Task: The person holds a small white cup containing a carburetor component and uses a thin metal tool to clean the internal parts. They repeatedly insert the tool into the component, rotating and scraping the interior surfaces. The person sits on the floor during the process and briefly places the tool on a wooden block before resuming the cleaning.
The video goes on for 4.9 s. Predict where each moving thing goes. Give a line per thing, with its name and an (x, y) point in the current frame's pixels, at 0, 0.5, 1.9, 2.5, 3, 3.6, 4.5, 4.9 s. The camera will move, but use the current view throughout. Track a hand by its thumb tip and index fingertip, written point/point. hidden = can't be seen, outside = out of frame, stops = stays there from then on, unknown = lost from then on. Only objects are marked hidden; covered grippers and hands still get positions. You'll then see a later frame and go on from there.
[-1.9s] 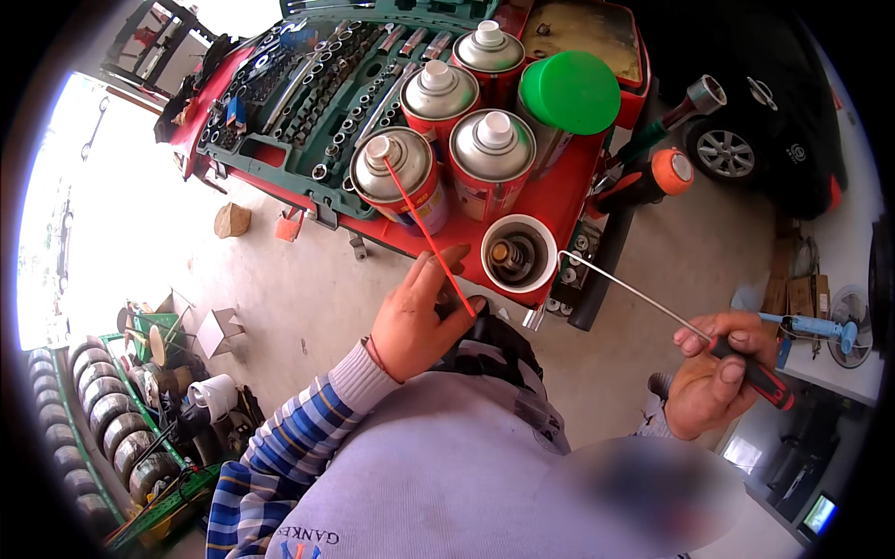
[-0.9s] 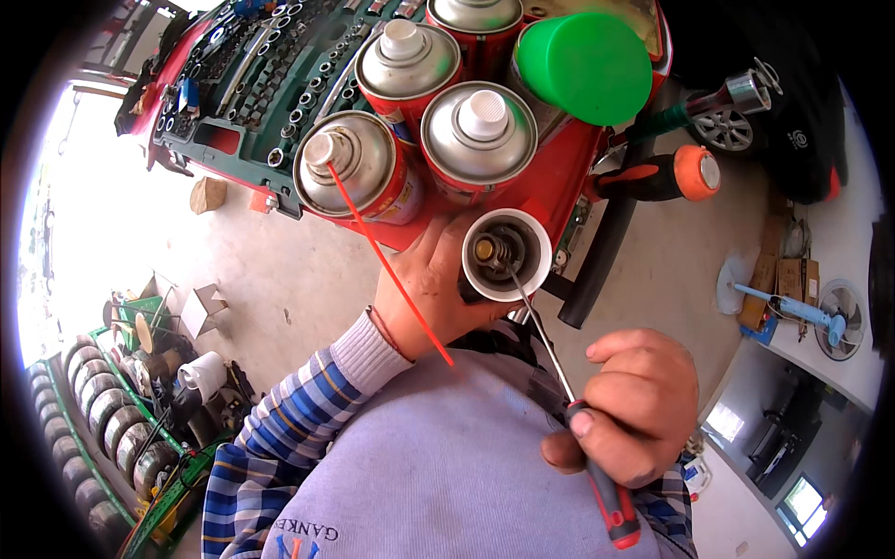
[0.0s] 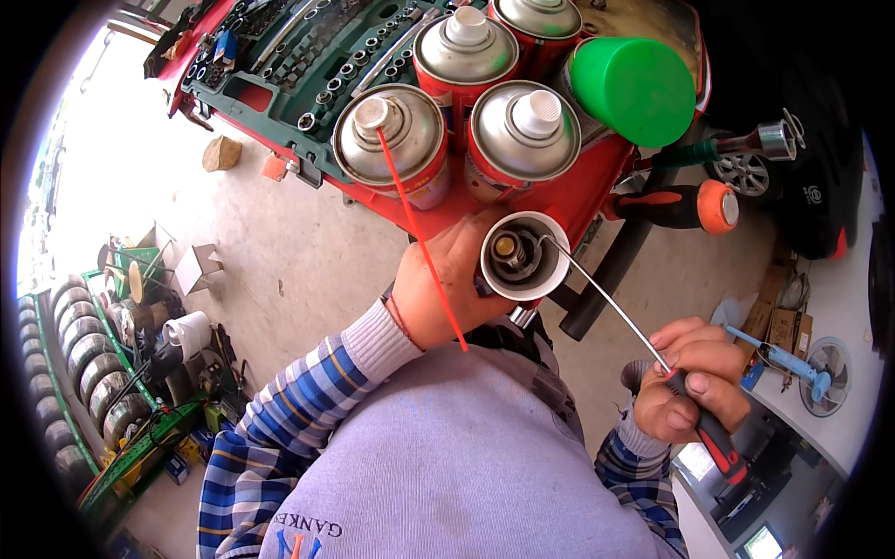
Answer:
red and white paper cup: (524, 257) (500, 311) (304, 319) (293, 326) (304, 331) (307, 336) (286, 331) (301, 338)
hook pick with red and black handle: (666, 369) (708, 390) (462, 359) (404, 372) (425, 315) (391, 355) (410, 412) (427, 411)
metal thermostat-like part with brass tip: (512, 252) (490, 305) (310, 313) (298, 321) (308, 327) (316, 333) (294, 328) (310, 337)
left hand: (515, 293)/(508, 215) (493, 354)/(504, 262) (343, 369)/(323, 255) (333, 359)/(306, 271) (341, 369)/(317, 284) (337, 368)/(327, 290) (320, 373)/(304, 274) (336, 373)/(314, 290)
right hand: (670, 430)/(697, 381) (754, 479)/(762, 414) (486, 435)/(480, 392) (418, 429)/(384, 409) (436, 357)/(437, 325) (412, 428)/(352, 392) (411, 447)/(410, 473) (435, 432)/(439, 452)

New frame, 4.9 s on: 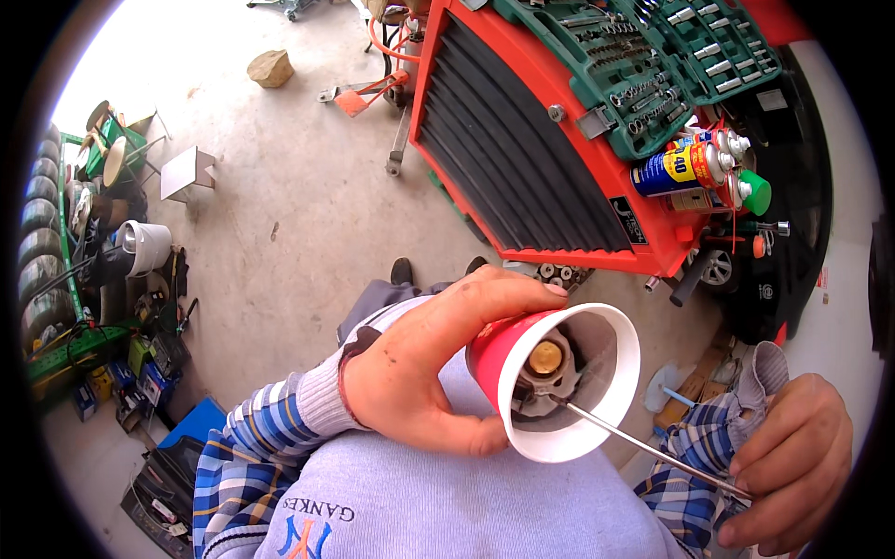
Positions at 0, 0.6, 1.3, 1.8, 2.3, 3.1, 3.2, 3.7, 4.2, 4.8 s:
red and white paper cup: (557, 377) (558, 379) (531, 355) (526, 350) (543, 356) (508, 349) (495, 340) (446, 298) (456, 304) (466, 314)
hook pick with red and black handle: (706, 477) (716, 471) (776, 381) (770, 341) (732, 335) (537, 264) (528, 261) (748, 286) (654, 354) (622, 375)
metal thermostat-like part with brass tip: (543, 373) (541, 368) (508, 337) (506, 332) (523, 337) (490, 330) (472, 320) (424, 286) (438, 293) (452, 307)
left hand: (510, 428)/(554, 289) (509, 428)/(563, 289) (484, 419)/(525, 258) (481, 408)/(532, 255) (494, 437)/(549, 264) (453, 430)/(495, 239) (449, 416)/(479, 234) (414, 394)/(424, 197) (433, 405)/(429, 197) (450, 410)/(447, 213)

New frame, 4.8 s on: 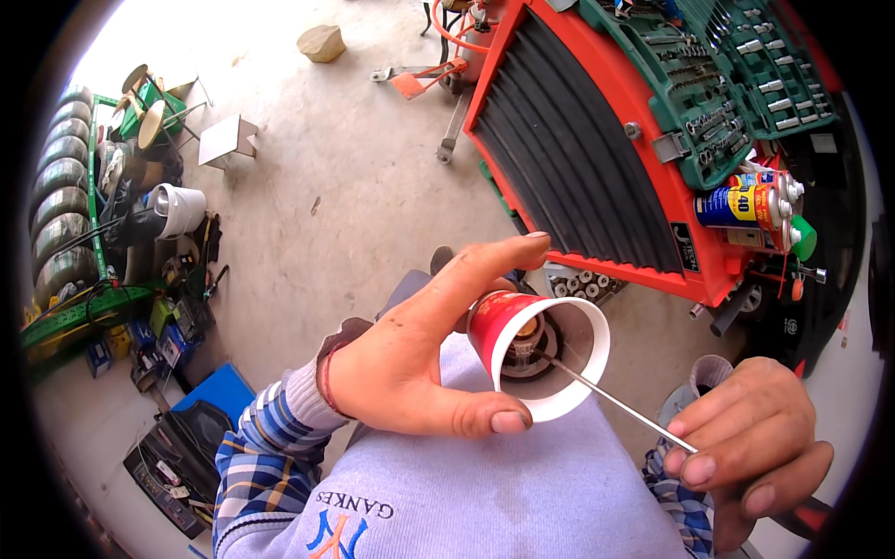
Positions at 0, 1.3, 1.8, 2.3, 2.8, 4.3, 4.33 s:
red and white paper cup: (540, 354) (535, 330) (539, 346) (536, 365) (545, 381) (556, 358) (556, 358)
hook pick with red and black handle: (685, 444) (653, 455) (693, 412) (726, 403) (714, 405) (718, 459) (718, 459)
metal thermostat-like part with brass tip: (526, 344) (515, 318) (519, 335) (526, 356) hidden (553, 355) (553, 355)
left hand: (511, 454)/(526, 234) (504, 427)/(507, 214) (509, 442)/(516, 223) (513, 453)/(531, 247) (521, 481)/(565, 277) (501, 484)/(547, 230) (501, 483)/(546, 230)
right hand: (726, 549)/(756, 497) (665, 556)/(688, 530) (743, 506)/(768, 430) (818, 415)/(811, 398) (789, 461)/(808, 424) unknown

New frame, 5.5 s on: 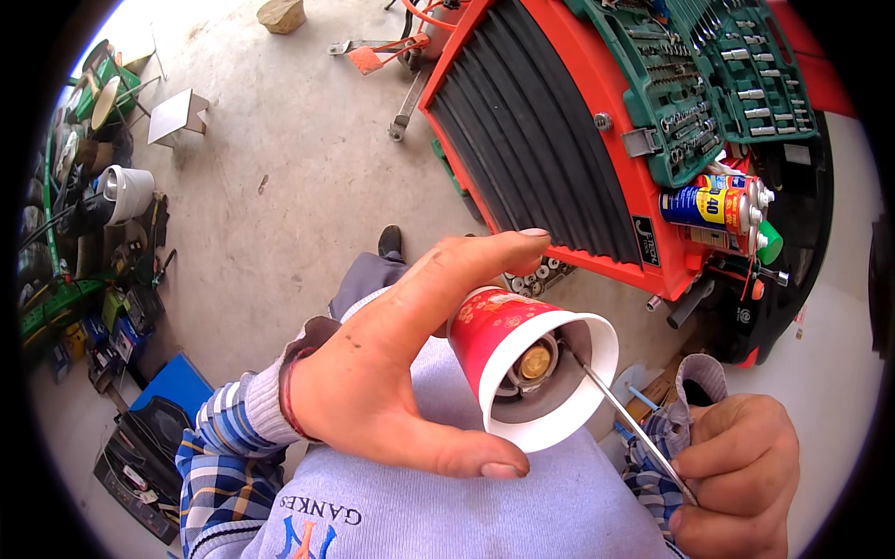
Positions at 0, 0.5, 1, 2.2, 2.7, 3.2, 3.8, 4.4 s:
hook pick with red and black handle: (671, 472) (712, 463) (704, 472) (767, 385) (751, 346) (739, 341) (732, 337) (729, 331)
metal thermostat-like part with brass tip: (530, 365) (527, 363) (534, 356) (516, 340) (523, 360) (521, 360) (520, 360) (519, 352)
left hand: (487, 490)/(523, 225) (486, 497)/(512, 226) (505, 489)/(510, 230) (505, 467)/(515, 249) (491, 484)/(537, 274) unknown

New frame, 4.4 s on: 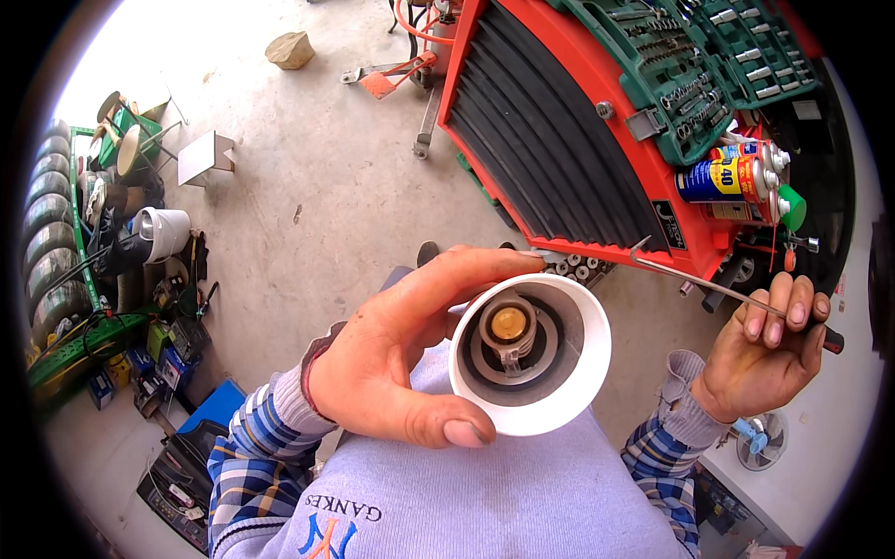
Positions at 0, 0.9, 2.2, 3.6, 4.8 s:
red and white paper cup: (530, 355) hidden (528, 358) (524, 360) (533, 384)
hook pick with red and black handle: (752, 302) hidden (744, 300) (685, 467) (695, 472)
metal thermostat-like part with brass tip: (509, 335) hidden (507, 340) (504, 347) (521, 367)

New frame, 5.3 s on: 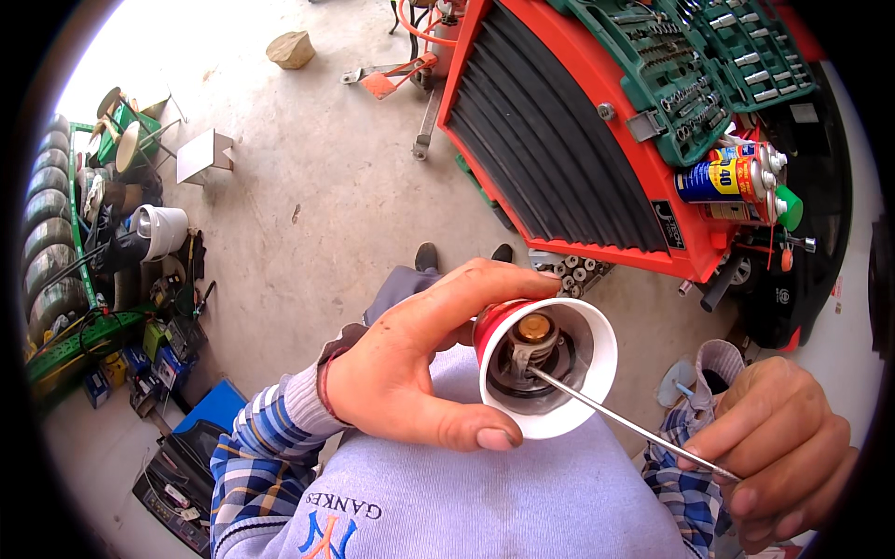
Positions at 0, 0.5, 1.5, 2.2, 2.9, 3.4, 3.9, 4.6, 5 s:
red and white paper cup: (544, 366) (547, 358) (550, 356) (548, 367) (549, 370) (509, 347) (315, 163) outside outside
hook pick with red and black handle: (695, 458) (713, 441) (740, 434) (732, 440) (729, 452) (798, 344) (577, 97) outside outside
metal thermostat-like part with brass tip: (531, 345) (534, 340) (538, 337) (537, 346) (537, 349) (495, 324) (307, 155) outside outside
left hand: (502, 467)/(541, 276) (502, 467)/(542, 273) (504, 463)/(540, 261) (496, 471)/(539, 269) (500, 481)/(543, 278) (456, 463)/(506, 254) (255, 230)/(325, 116) outside/(213, 10) outside
right hand: (723, 535)/(764, 518) (755, 522)/(796, 493) (780, 521)/(815, 493) (769, 520)/(807, 494) (765, 520)/(794, 502) (840, 411)/(846, 391) (628, 117)/(630, 94) outside outside

